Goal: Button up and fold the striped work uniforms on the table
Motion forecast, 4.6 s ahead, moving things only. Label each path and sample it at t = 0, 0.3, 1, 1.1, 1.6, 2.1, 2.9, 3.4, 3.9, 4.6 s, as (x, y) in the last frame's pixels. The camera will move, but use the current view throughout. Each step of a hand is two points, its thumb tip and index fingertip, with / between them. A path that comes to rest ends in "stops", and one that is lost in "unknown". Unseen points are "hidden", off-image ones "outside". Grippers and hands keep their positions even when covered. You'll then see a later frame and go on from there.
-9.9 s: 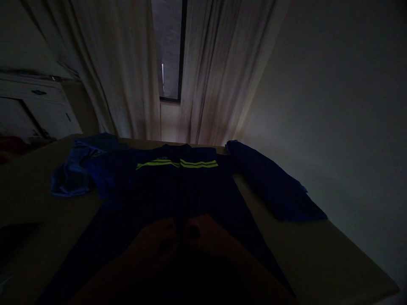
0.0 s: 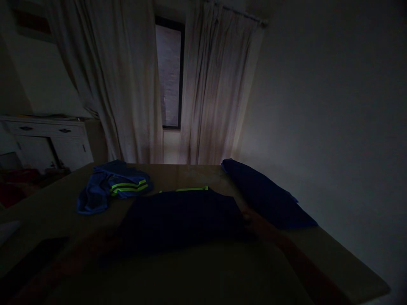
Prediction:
dark navy uniform shirt with neon stripes: (183, 220) (182, 238) (184, 236) (184, 236) (203, 261) (297, 215) (269, 190) stops
light blue short-sleeved uniform shirt with neon stripes: (111, 182) (111, 182) (111, 182) (111, 182) (111, 182) (111, 182) (117, 184) (201, 202) (166, 212) (175, 207)
right hand: (243, 225)/(239, 214) (237, 214)/(237, 206) (208, 205)/(207, 192) (206, 209)/(205, 196) (250, 266)/(238, 245) (266, 153)/(259, 148) (205, 207)/(207, 197) unknown

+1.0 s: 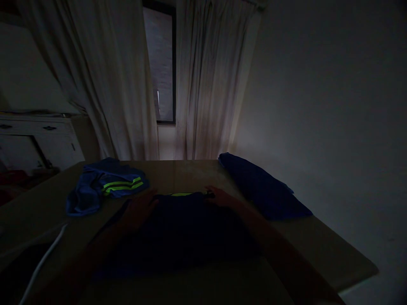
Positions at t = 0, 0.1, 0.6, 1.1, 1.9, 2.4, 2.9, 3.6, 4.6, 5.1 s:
dark navy uniform shirt with neon stripes: (182, 232) (182, 233) (202, 257) (294, 208) (267, 184) stops
light blue short-sleeved uniform shirt with neon stripes: (104, 182) (104, 182) (104, 182) (104, 182) (108, 182) (198, 197) (163, 210) (171, 204) (175, 221) (174, 227)
left hand: (153, 204)/(156, 194) (160, 209)/(164, 199) (176, 236)/(182, 218) (242, 226)/(238, 219) (132, 192)/(134, 195) (170, 155)/(180, 158) (141, 201)/(141, 205) (114, 203)/(113, 204) (150, 224)/(155, 227) (140, 220)/(144, 208)
right hand: (206, 201)/(205, 188) (204, 205)/(202, 192) (249, 260)/(237, 240) (263, 146)/(257, 142) (203, 203)/(204, 193) unknown

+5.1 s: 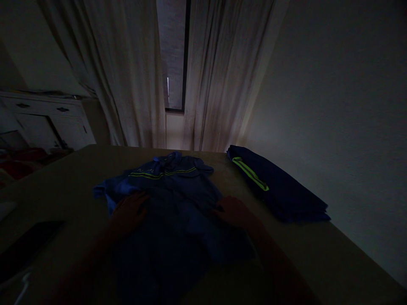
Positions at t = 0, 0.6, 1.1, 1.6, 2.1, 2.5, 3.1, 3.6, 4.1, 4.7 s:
left hand: (145, 208)/(149, 196) (154, 213)/(151, 194) (155, 221)/(155, 199) (152, 219)/(152, 209) unknown
right hand: (211, 210)/(218, 211) (215, 213)/(213, 211) (213, 204)/(210, 204) (215, 199)/(214, 194) (219, 194)/(221, 197) (231, 182)/(230, 177) (190, 174)/(192, 170) (191, 172)/(191, 171) (186, 195)/(186, 196) (186, 195)/(186, 196)

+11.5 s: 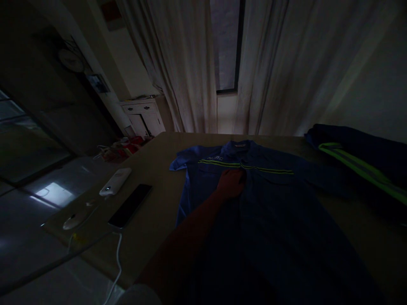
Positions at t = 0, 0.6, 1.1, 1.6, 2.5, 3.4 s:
light blue short-sleeved uniform shirt with neon stripes: (251, 216) (250, 214) (245, 208) (240, 207) (243, 212) (240, 203)
left hand: (244, 179)/(247, 176) (244, 179)/(247, 175) (246, 186)/(248, 180) (243, 184)/(247, 181) (235, 202)/(239, 191) (238, 193)/(241, 193)

